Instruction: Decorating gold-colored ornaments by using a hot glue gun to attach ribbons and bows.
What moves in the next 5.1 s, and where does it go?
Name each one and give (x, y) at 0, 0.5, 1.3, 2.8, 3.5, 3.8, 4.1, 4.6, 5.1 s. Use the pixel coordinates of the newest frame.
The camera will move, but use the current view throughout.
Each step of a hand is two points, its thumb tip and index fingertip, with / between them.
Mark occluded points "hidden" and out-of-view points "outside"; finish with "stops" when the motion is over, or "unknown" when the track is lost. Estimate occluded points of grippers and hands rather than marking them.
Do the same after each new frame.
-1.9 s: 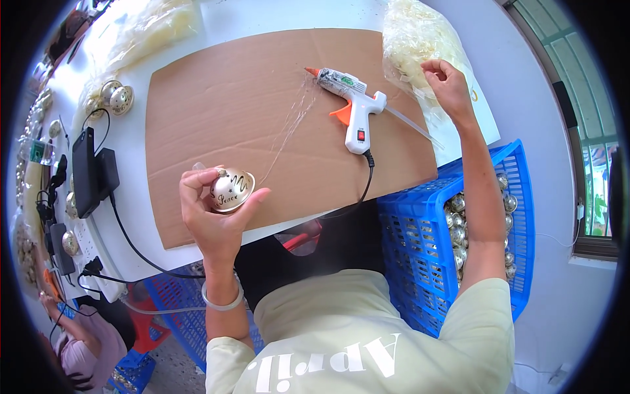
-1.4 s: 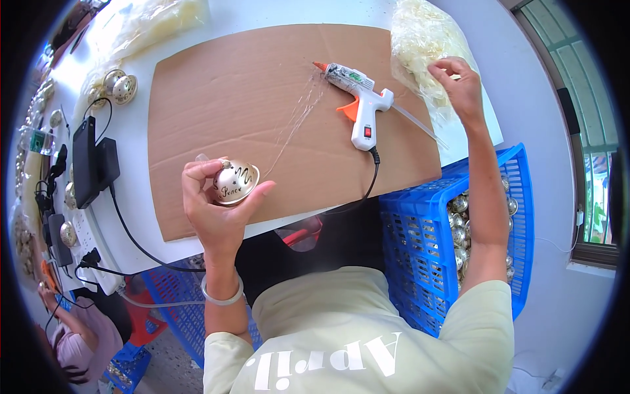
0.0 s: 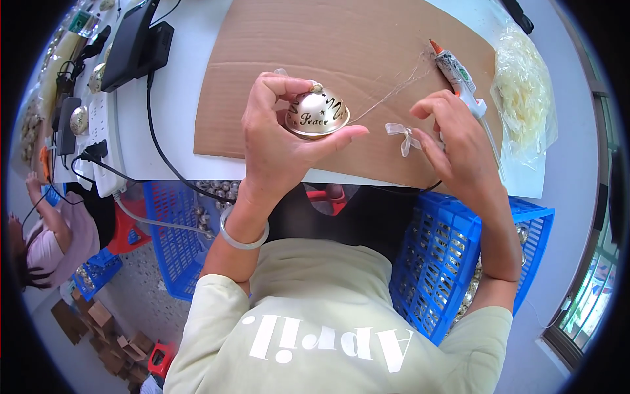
gold bell ornament with Peace lettering: (317, 113) (309, 116) (306, 125) (305, 121) (293, 103) (268, 168) (265, 191) (198, 291) (199, 234)
sheer white ribbon bow: (407, 135) (411, 131) (318, 107) (317, 99) (313, 75) (277, 140) (268, 165) (201, 284) (196, 224)
left hand: (361, 131)/(304, 86) (356, 136)/(298, 92) (350, 137)/(294, 101) (349, 134)/(294, 91) (350, 111)/(281, 66) (322, 172)/(243, 135) (317, 200)/(234, 158) (235, 305)/(178, 281) (216, 233)/(187, 227)
right hand: (422, 131)/(425, 118) (412, 121)/(409, 112) (340, 107)/(334, 100) (360, 125)/(318, 104) (364, 105)/(316, 75) (331, 183)/(273, 155) (320, 210)/(252, 190) (542, 280)/(553, 263) (502, 238)/(507, 230)

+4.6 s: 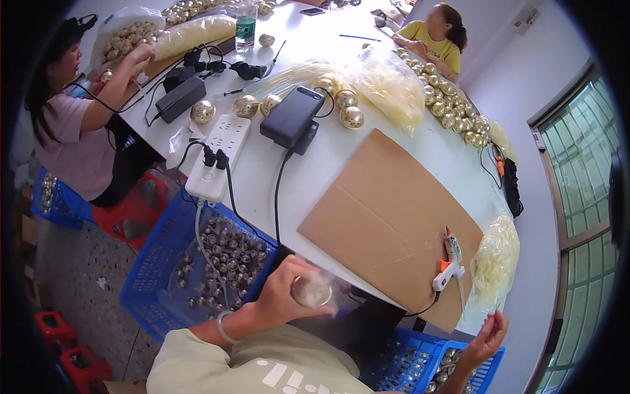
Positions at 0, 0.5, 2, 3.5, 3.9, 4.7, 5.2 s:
gold bell ornament with Peace lettering: (311, 291) (253, 265) hidden hidden hidden hidden hidden
sheer white ribbon bow: (321, 286) (257, 256) hidden hidden hidden hidden hidden
gold bell ornament with Peace lettering: hidden hidden (486, 304) (414, 240) (422, 251) (427, 276) (425, 270)
left hand: (329, 310)/(311, 276) (267, 272)/(248, 254) (388, 284)/(402, 274) (411, 254)/(421, 231) (418, 259)/(425, 242) (416, 289)/(433, 266) (419, 282)/(438, 262)
right hand: (490, 321)/(495, 313) (456, 347)/(461, 343) (490, 311)/(488, 289) (442, 238)/(436, 231) (451, 245)/(451, 229) (441, 243)/(440, 238) (432, 241)/(428, 239)

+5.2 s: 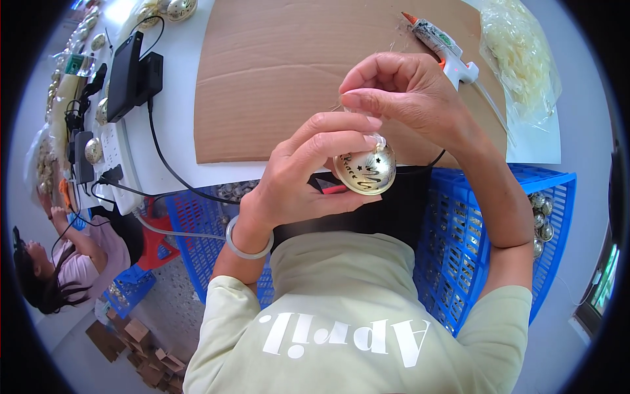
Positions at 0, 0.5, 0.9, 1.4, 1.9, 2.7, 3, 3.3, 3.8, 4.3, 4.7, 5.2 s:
gold bell ornament with Peace lettering: (364, 166) (295, 124) (277, 124) (289, 119) (290, 122) (294, 122) (295, 121) (296, 121) (297, 120) (297, 123) (304, 121) (300, 115)
white and orange hot glue gun: hidden (451, 68) (458, 43) (439, 87) (429, 91) (433, 87) (431, 89) (430, 92) (440, 87) (426, 81) (422, 80) (441, 75)
left hand: (371, 188)/(376, 143) (311, 149)/(280, 97) (294, 148)/(259, 97) (309, 144)/(271, 94) (311, 146)/(274, 95) (314, 145)/(279, 96) (313, 143)/(281, 94) unknown
right hand: (351, 95)/(345, 94) (430, 92)/(461, 115) (453, 88)/(444, 70) (424, 143)/(406, 115) (417, 139)/(404, 123) (419, 134)/(410, 120) (418, 136)/(410, 122) (416, 140)/(408, 125) (427, 136)/(412, 120) (433, 115)/(405, 116) (435, 104)/(407, 121) (441, 116)/(422, 104)

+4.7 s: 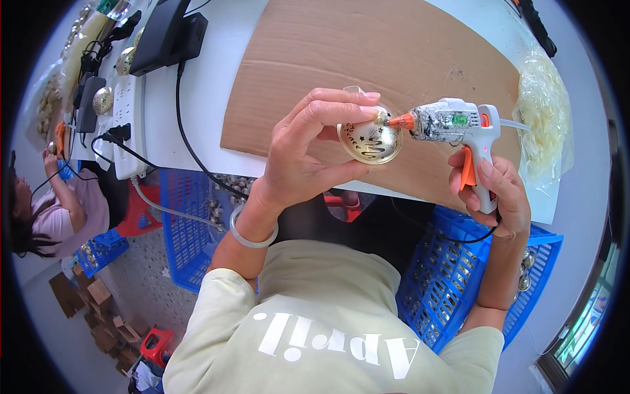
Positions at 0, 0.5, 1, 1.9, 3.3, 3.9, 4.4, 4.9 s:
gold bell ornament with Peace lettering: (370, 136) (368, 128) (401, 118) hidden (356, 110) (354, 123) (350, 118) (350, 119)
white and orange hot glue gun: (471, 124) (488, 124) (510, 117) (500, 133) stops
sheer white ribbon bow: hidden hidden hidden hidden (398, 159) (405, 145) stops
left hand: (375, 160)/(371, 111) (370, 153)/(367, 107) (398, 143)/(401, 94) unknown
right hand: (485, 154)/(452, 159) (488, 166)/(468, 147) (524, 134)/(500, 125) (537, 159)/(538, 152) (410, 144)/(396, 146) (418, 161)/(398, 132) (417, 160)/(397, 134) (415, 167)/(396, 133)

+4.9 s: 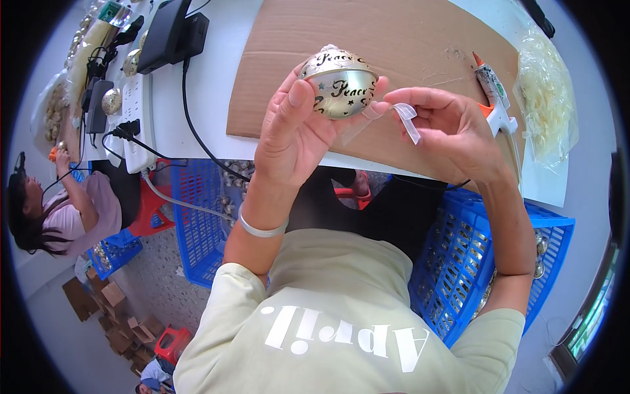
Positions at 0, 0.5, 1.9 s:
gold bell ornament with Peace lettering: (338, 84) (336, 83) (393, 127)
sheer white ribbon bow: (394, 109) (393, 113) (414, 123)
left hand: (284, 74)/(332, 49) (277, 75)/(334, 44) (400, 153)/(397, 101)
right hand: (409, 130)/(387, 100) (416, 121)/(390, 102) (425, 126)/(421, 115)

